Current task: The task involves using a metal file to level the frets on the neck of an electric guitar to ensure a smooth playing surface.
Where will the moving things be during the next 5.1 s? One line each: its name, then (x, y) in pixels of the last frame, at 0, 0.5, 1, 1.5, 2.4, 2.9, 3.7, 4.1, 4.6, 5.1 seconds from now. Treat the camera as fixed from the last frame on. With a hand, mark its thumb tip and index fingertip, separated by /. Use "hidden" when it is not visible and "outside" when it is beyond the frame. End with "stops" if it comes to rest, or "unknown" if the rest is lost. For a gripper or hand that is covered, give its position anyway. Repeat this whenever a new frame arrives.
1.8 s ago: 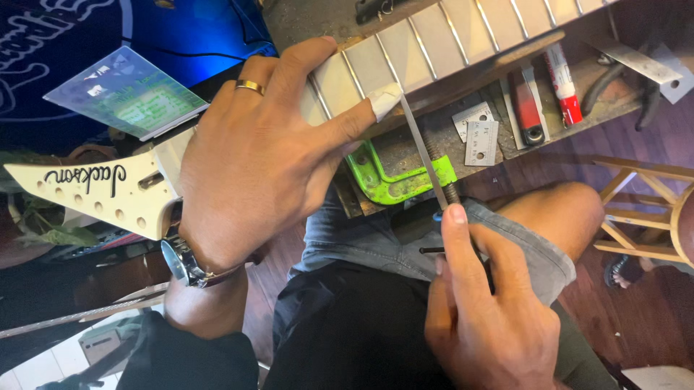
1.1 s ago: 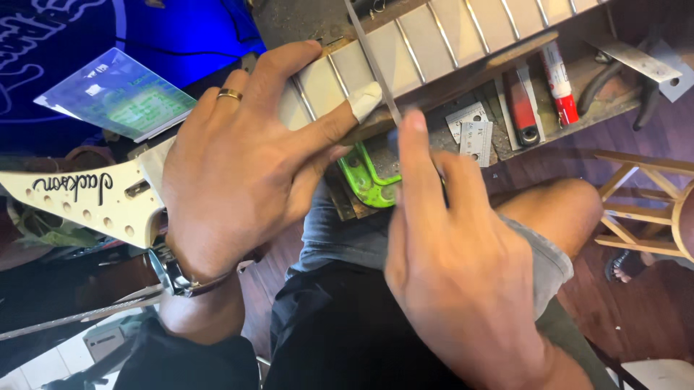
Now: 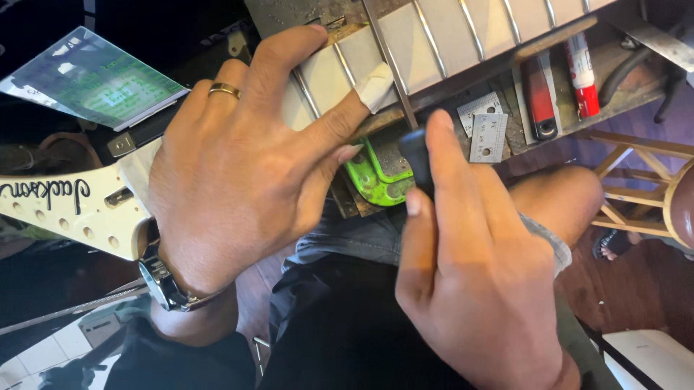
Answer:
metal file with black and blue handle: (410, 117) (413, 117) (433, 187) (440, 198) (439, 174) (424, 154) (430, 149) (406, 89) (401, 80) (438, 190)
left hand: (347, 139)/(357, 99) (346, 143)/(349, 102) (344, 134)/(366, 107) (340, 138)/(371, 107) (341, 137)/(360, 113) (334, 138)/(361, 116) (336, 138)/(361, 107) (344, 134)/(355, 104) (341, 134)/(343, 110) (313, 142)/(361, 114)
right hand: (433, 200)/(449, 128) (439, 208)/(454, 132) (454, 241)/(444, 191) (463, 248)/(452, 201) (454, 241)/(468, 181) (434, 222)/(459, 156) (451, 231)/(460, 174) (431, 174)/(434, 104) (425, 170)/(430, 93) (449, 254)/(452, 217)

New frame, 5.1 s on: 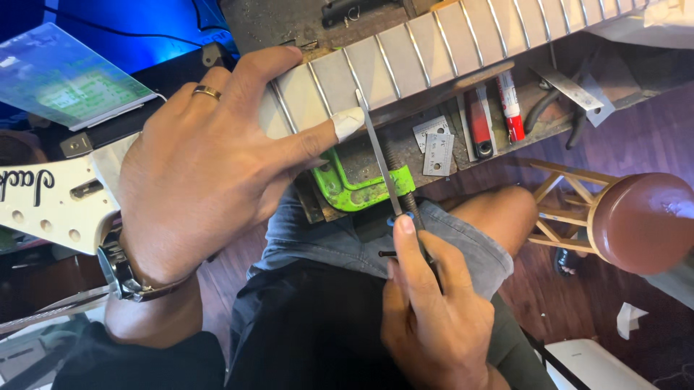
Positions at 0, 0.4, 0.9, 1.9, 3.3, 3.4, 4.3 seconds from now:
metal file with black and blue handle: (395, 203) (401, 205) (399, 206) (425, 188) (399, 194) (402, 206) (401, 194)
left hand: (285, 156)/(328, 133) (305, 146)/(330, 133) (309, 151)/(331, 125) (319, 147)/(334, 118) (299, 153)/(340, 126) (297, 150)/(344, 122) (271, 141)/(331, 115)
right hand: (404, 259)/(405, 225) (412, 262)/(416, 227) (411, 257)/(420, 215) (444, 255)/(461, 204) (423, 254)/(429, 214) (422, 262)/(426, 224) (422, 245)/(416, 200)

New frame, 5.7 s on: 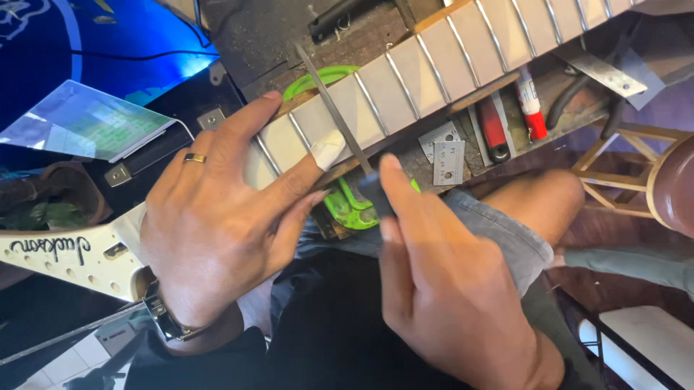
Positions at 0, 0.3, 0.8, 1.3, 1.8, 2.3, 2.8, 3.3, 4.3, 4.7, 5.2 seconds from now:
metal file with black and blue handle: (361, 159) (399, 233) (395, 179) (407, 242) (392, 209) (379, 185) (403, 244) (403, 244) (405, 242) (399, 228) (403, 232)
left hand: (315, 180)/(317, 164) (316, 174)/(330, 150) (324, 180)/(320, 167) (316, 184)/(332, 164) (319, 176)/(335, 163) (318, 179)/(334, 169) (314, 176)/(335, 167) (319, 177)/(335, 167) (314, 181)/(319, 167) (315, 183)/(316, 169) (315, 186)/(322, 157)
right hand: (398, 237)/(398, 168) (430, 293)/(422, 236) (432, 244)/(427, 180) (431, 297)/(429, 254) (427, 273)/(423, 218) (413, 249)/(410, 196) (421, 295)/(425, 249) (423, 299)/(433, 260) (428, 286)/(426, 247) (423, 281)/(413, 237) (435, 284)/(424, 236)

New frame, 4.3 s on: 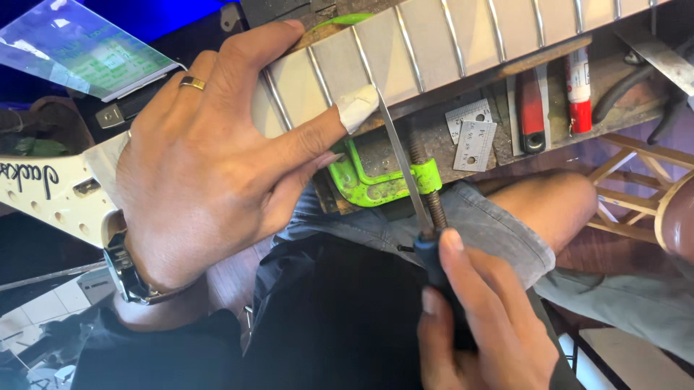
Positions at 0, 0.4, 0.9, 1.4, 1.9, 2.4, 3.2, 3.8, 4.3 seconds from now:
metal file with black and blue handle: (422, 218) (419, 200) (422, 205) (412, 190) (414, 214) (410, 212) (402, 172) (408, 140) (413, 213)
left hand: (326, 136)/(335, 117) (326, 139)/(331, 118) (326, 142)/(340, 105) (328, 141)/(329, 125) (329, 139)/(330, 127) (324, 149)/(339, 130) (332, 145)/(339, 131) (330, 149)/(328, 129) (334, 139)/(354, 112)
right hand: (441, 271)/(446, 227) (436, 264)/(434, 211) (451, 269)/(447, 212) (441, 257)/(441, 192) (429, 284)/(440, 233) (426, 262)/(430, 222) (419, 239)/(423, 188) (429, 224)/(439, 155) (427, 279)/(440, 227)

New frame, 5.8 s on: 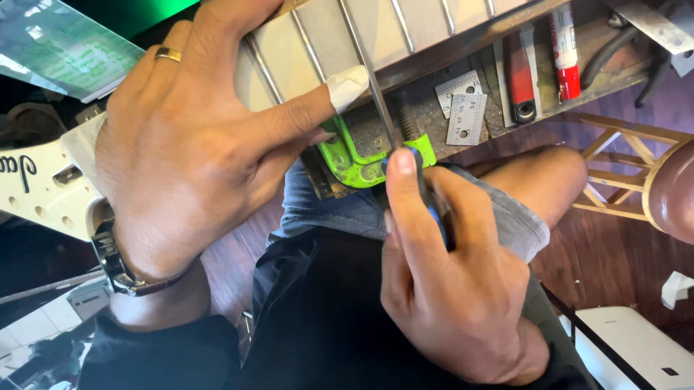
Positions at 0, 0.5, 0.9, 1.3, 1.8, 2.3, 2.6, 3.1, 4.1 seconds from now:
metal file with black and blue handle: (393, 135) (378, 91) (384, 109) (374, 67) (405, 168) (396, 144) (464, 119) (419, 180) (409, 185)
left hand: (329, 103)/(341, 93) (326, 98)/(335, 82) (317, 100)/(319, 81) (322, 113)/(317, 79) (326, 109)/(332, 91) (327, 108)/(329, 92) (333, 114)/(319, 84) (323, 110)/(345, 72) (328, 108)/(322, 90)
right hand: (407, 206)/(406, 158) (416, 188)/(382, 140) (417, 193)/(391, 145) (414, 176)/(380, 107) (421, 215)/(397, 185) (424, 196)/(387, 160) (453, 201)/(449, 147) (447, 243)/(429, 201) (424, 249)/(423, 204)

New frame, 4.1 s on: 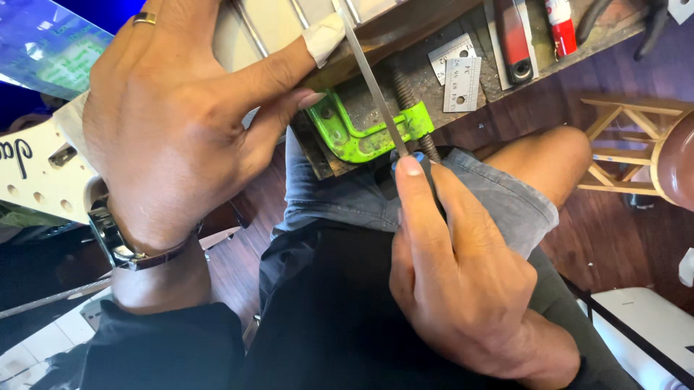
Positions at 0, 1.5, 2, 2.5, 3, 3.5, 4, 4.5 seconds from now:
metal file with black and blue handle: (398, 142) (392, 113) (395, 131) (380, 81) (358, 36) (367, 76) (383, 113) (406, 174)
left hand: (313, 78)/(303, 56) (302, 66)/(302, 48) (298, 64)/(303, 48) (299, 70)/(307, 38) (298, 72)/(298, 44) (295, 68)/(292, 33) (296, 66)/(299, 50) (282, 66)/(290, 22)
right hand: (417, 207)/(413, 161) (418, 173)/(403, 124) (399, 202)/(422, 140) (399, 165)/(414, 99) (387, 133)/(399, 48) (391, 157)/(404, 77) (401, 163)/(391, 126) (439, 240)/(439, 186)

